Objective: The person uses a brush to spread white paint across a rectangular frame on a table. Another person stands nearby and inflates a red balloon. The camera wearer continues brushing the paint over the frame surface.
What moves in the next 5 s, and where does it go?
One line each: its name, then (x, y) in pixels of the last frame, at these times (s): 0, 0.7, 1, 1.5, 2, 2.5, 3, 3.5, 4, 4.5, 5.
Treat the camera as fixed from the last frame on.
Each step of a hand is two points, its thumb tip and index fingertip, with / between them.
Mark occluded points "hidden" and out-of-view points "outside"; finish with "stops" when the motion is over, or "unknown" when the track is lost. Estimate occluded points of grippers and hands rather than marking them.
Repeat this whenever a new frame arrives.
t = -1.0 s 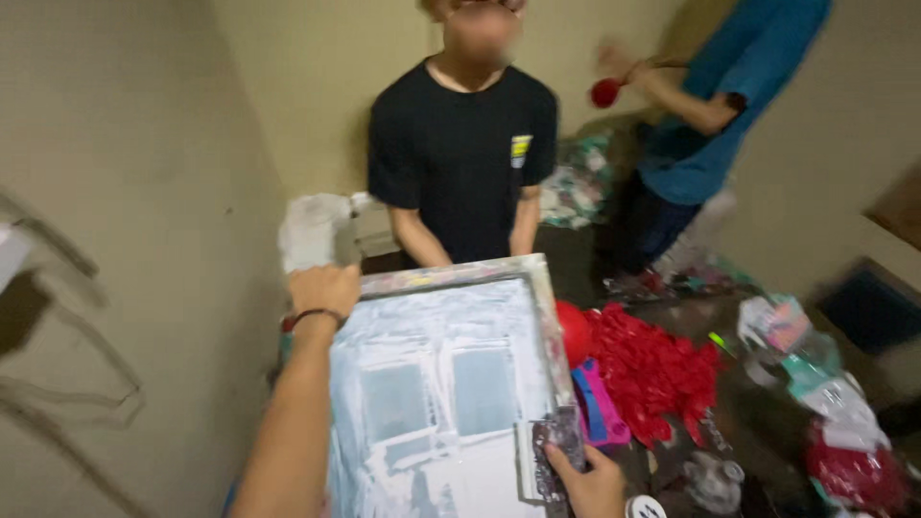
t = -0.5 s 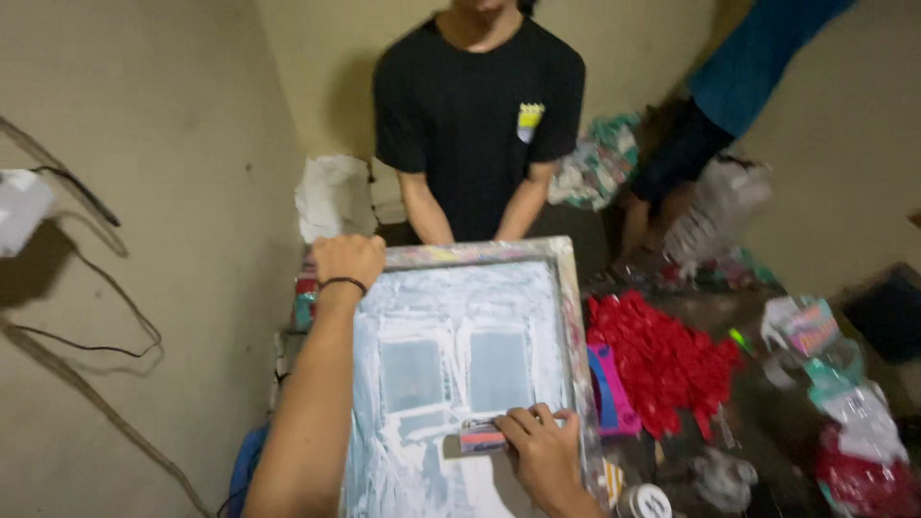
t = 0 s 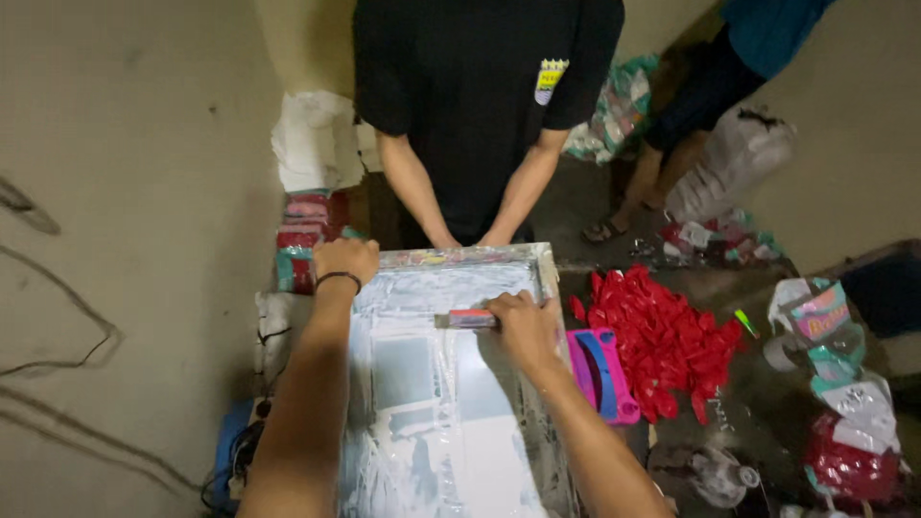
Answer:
small squeegee with dark red handle: (482, 318) (401, 423) (398, 330) (403, 354) (514, 397) (554, 427) (551, 435) (547, 445) (547, 440) (494, 358) (475, 311)
left hand: (372, 239)/(361, 255) (361, 223)/(359, 235) (362, 209)/(352, 226) (370, 248)/(368, 259) (370, 226)/(365, 235) (354, 217)/(352, 230) (343, 214)/(332, 236) (340, 216)/(330, 236) (341, 216)/(333, 235) (347, 210)/(339, 227) (368, 234)/(361, 249)
right hand: (491, 332)/(486, 316) (425, 416)/(416, 411) (412, 342)/(408, 332) (407, 362)/(402, 361) (508, 413)/(528, 413) (548, 437)/(569, 447) (548, 449)/(563, 436) (544, 458)/(557, 457) (540, 456)/(555, 444) (510, 377)/(502, 371) (491, 327)/(482, 311)

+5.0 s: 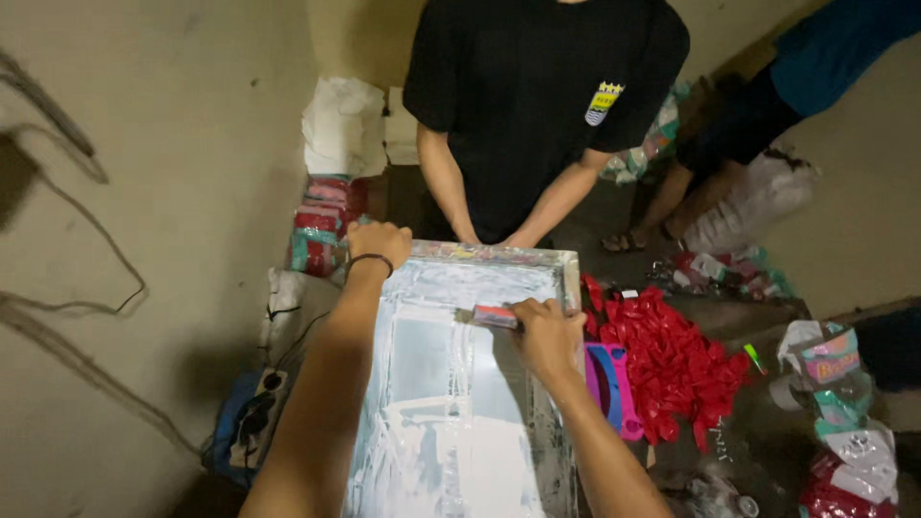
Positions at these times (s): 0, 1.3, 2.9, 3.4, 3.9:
small squeegee with dark red handle: (499, 318) (422, 318) outside stops
left hand: (404, 229)/(393, 244) (398, 228)/(396, 239) (387, 194)/(372, 208) (390, 194)/(375, 209) (369, 191)/(354, 213)
right hand: (514, 336)/(508, 319) (431, 329)/(423, 319) unknown

